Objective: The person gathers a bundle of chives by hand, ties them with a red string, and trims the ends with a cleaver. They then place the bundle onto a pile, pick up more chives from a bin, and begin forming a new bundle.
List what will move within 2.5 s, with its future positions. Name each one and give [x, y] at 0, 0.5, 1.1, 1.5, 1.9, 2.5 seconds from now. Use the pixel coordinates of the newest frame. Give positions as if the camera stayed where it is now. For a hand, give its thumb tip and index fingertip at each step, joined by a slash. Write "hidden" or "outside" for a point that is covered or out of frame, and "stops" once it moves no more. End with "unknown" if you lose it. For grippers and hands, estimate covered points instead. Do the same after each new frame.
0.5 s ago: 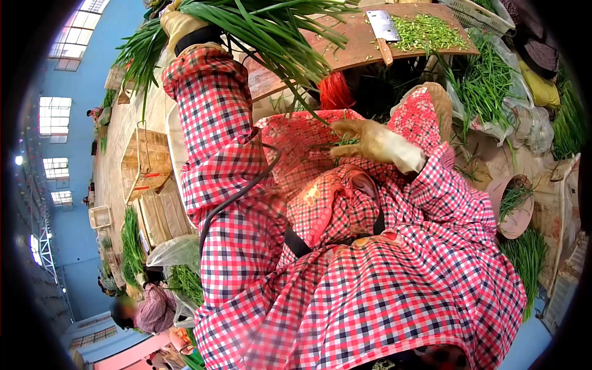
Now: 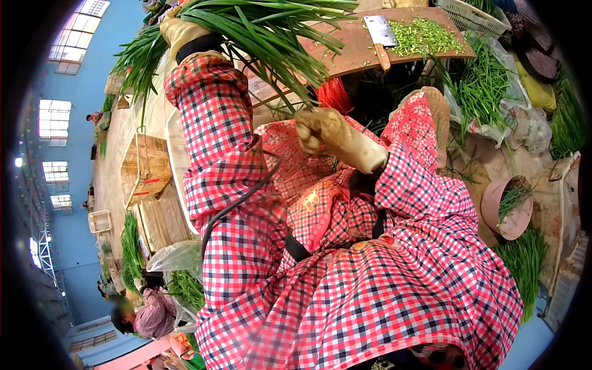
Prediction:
bundle of green chives: [236, 23] [233, 29] [232, 34] [234, 65] [246, 113] [243, 138]
left hand: [172, 7]/[177, 3] [167, 11]/[177, 8] [168, 19]/[178, 16] [177, 56]/[183, 54] [197, 112]/[201, 108] [197, 136]/[203, 135]
right hand: [297, 134]/[296, 130] [328, 126]/[327, 92] [315, 137]/[309, 121] [344, 146]/[337, 143] [282, 137]/[293, 119] [293, 126]/[290, 123]

